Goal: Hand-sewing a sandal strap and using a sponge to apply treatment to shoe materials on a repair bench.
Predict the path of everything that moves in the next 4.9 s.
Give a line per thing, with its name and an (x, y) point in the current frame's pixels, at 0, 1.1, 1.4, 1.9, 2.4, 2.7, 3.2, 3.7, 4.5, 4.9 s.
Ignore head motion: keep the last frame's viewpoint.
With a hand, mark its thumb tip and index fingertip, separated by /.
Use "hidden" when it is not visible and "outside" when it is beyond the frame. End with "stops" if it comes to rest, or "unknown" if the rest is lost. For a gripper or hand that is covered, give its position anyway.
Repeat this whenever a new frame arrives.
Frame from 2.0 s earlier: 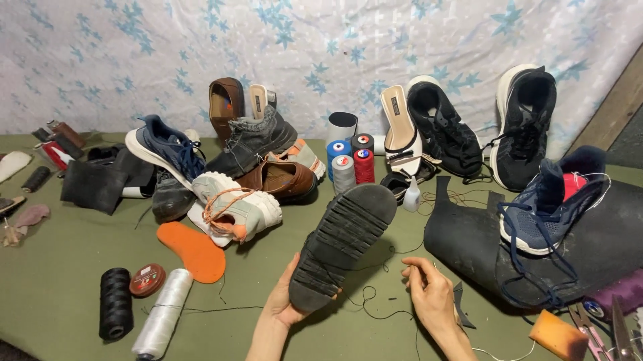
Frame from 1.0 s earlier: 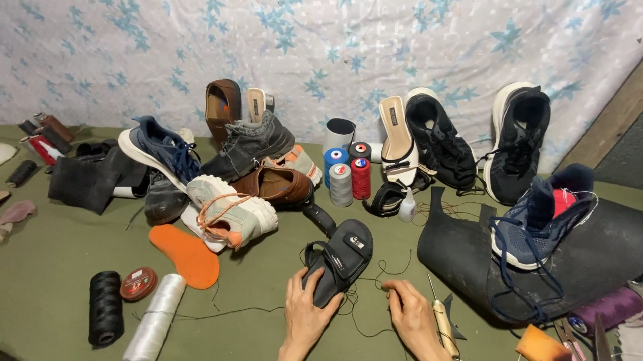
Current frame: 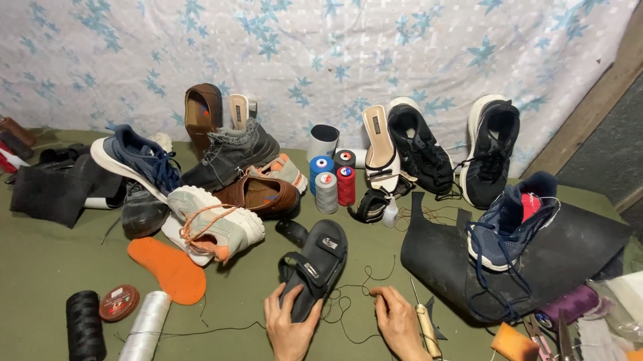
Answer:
black slide sandal: (315, 267) (293, 277) stops
long black rubber sheet: (507, 266) (507, 266) (511, 263) (492, 272) (492, 272) (492, 272) (492, 272) (492, 272) (469, 283) (443, 285)
left hand: (318, 301)/(302, 288) (307, 356)/(306, 338) (306, 353)/(309, 343) (291, 350)/(297, 340) (138, 337)/(142, 324) (154, 304)/(161, 295) (240, 273)/(245, 258) (329, 315)/(332, 302) (388, 295)/(372, 262) (374, 288)/(369, 293)
right hand: (381, 299)/(372, 296) (458, 276)/(476, 258) (462, 263)/(472, 242) (408, 307)/(404, 291) (365, 335)/(355, 334) (366, 340)/(353, 340) (380, 327)/(363, 326) (451, 263)/(467, 263) (436, 338)/(418, 314) (505, 359)/(518, 335)

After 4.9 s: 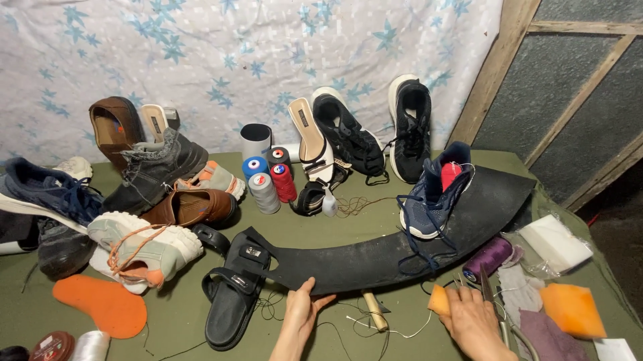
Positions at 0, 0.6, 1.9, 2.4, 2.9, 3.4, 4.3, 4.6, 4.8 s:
long black rubber sheet: (392, 257) (396, 253) (407, 250) (408, 251) (412, 251) (412, 255) (415, 254) (411, 254) (409, 257)
small stained orange sponge: (440, 300) (376, 268) (382, 236) stops
left hand: (312, 277)/(310, 281) (297, 275)/(296, 271) (271, 275)/(273, 261) (246, 278)/(252, 271) (238, 267)/(198, 258) (252, 256)/(236, 235) (263, 266)/(235, 253) stops
right hand: (439, 314)/(449, 290) (378, 278)/(372, 261) (322, 301)/(309, 263) (338, 292)/(312, 258) (329, 287)/(318, 265) (336, 278)/(318, 263) (321, 229)/(330, 209) (319, 210)/(339, 181) (320, 207)/(333, 188)

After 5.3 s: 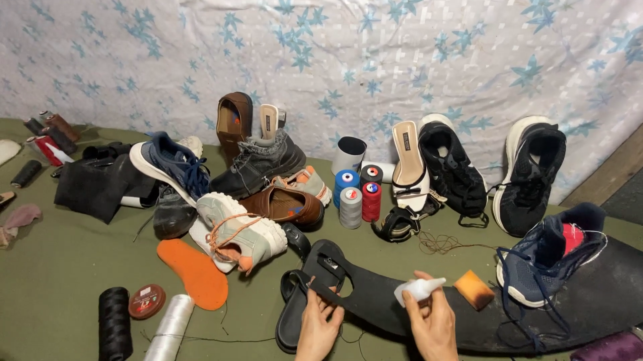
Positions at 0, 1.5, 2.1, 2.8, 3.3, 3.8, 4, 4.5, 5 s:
black slide sandal: (309, 293) (287, 289) (280, 291) stops
small white glue bottle: (418, 291) (436, 288) (429, 291) (425, 294) stops
white heeled sandal with black trim: (409, 167) (409, 167) (409, 167) (414, 162) (409, 166) (407, 172) (406, 189) (413, 197) (413, 197)
left hand: (339, 303)/(311, 275) (281, 328)/(258, 292) (276, 303)/(257, 266) (425, 174)/(421, 165) (408, 191)/(411, 185) (421, 203)/(413, 183) (418, 206)/(411, 185) (452, 233)/(447, 196) (234, 245)/(212, 247)
right hand: (409, 294)/(417, 275) (420, 293)/(434, 291) (418, 296)/(431, 292) (416, 296)/(428, 283) (412, 302)/(425, 284) (414, 301)/(426, 284) stops

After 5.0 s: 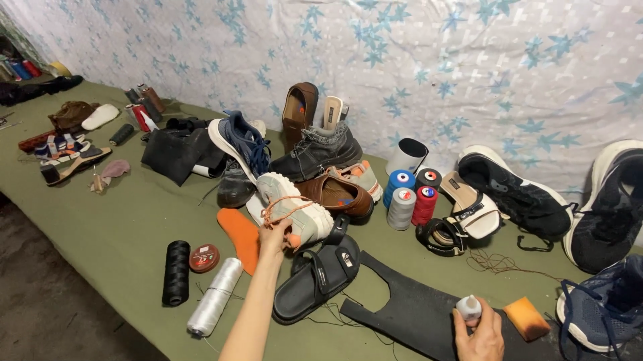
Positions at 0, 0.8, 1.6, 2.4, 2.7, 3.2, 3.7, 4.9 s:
small white glue bottle: (469, 309) (468, 307) (467, 307) (461, 298) (470, 289) (498, 268) stops
left hand: (288, 219)/(267, 217) (295, 223)/(290, 219) (286, 210)/(265, 200) (410, 342)/(415, 326) (389, 348)/(396, 334) (374, 360)/(381, 343) outside/(380, 345) (310, 279)/(287, 254)
right hand: (456, 312)/(476, 297) (454, 312)/(473, 296) (457, 312)/(473, 298) (450, 307)/(461, 302) (457, 296)/(475, 287) (484, 272)/(506, 268) (481, 277)/(518, 265) (410, 339)/(417, 318)

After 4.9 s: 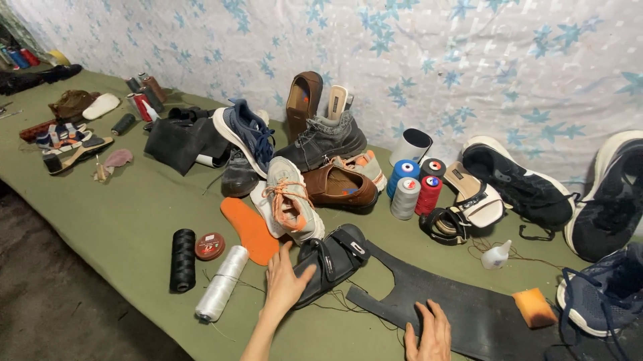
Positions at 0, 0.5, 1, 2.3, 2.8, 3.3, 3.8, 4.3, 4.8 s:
black slide sandal: (327, 265) (333, 267) (333, 271) (325, 266) (326, 270) (329, 270) (312, 268) (401, 314) (395, 325)
long black rubber sheet: (497, 323) (497, 323) (467, 316) (563, 350) stops
small stained orange sponge: (535, 308) (535, 308) (535, 308) (535, 308) (535, 308) (516, 302) (507, 331) (507, 325) (518, 310)
left hand: (312, 267)/(290, 243) (333, 293)/(304, 257) (331, 314)/(300, 265) (327, 303)/(297, 262) (329, 307)/(299, 265) (331, 311)/(299, 266) (319, 304)/(285, 273) (386, 340)/(395, 321) (381, 355)/(387, 318)
right hand: (410, 324)/(417, 304) (409, 323)/(413, 308) (420, 316)/(420, 306) outside outside (511, 317)/(524, 300) (524, 337)/(516, 332) (506, 349)/(513, 318) (515, 327)/(517, 307)

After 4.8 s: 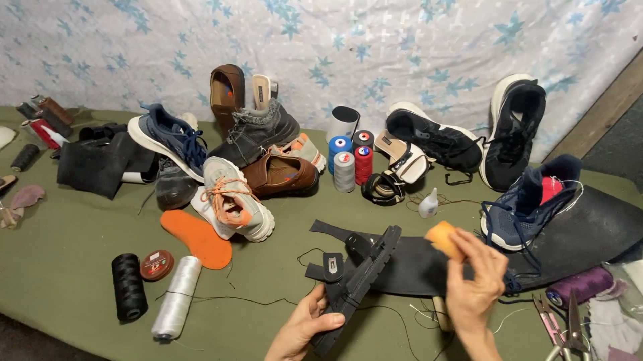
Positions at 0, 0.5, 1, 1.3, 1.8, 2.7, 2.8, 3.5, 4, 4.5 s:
black slide sandal: (354, 285) (361, 285) (361, 277) (352, 276) (352, 283) (363, 287) (364, 290) (375, 297) (372, 297) (377, 291)
small stained orange sponge: (446, 241) (413, 246) (433, 233) (425, 235) (355, 250) (380, 264) (378, 273) (406, 308) (397, 290) (439, 288)
left hand: (343, 313)/(346, 281) (351, 314)/(355, 284) (342, 282)/(355, 288) (329, 270)/(360, 283) (338, 284)/(350, 281) (366, 318)/(366, 295) (367, 322)/(366, 295) (366, 333)/(368, 298) (365, 331)/(363, 294) (357, 331)/(358, 293)
right hand: (449, 256)/(446, 239) (426, 264)/(418, 249) (444, 250)/(441, 232) (425, 249)/(431, 232) (368, 258)/(354, 243) (402, 277)/(381, 255) (395, 286)/(373, 271) (416, 296)/(391, 297) (411, 286)/(389, 278) (450, 285)/(434, 277)

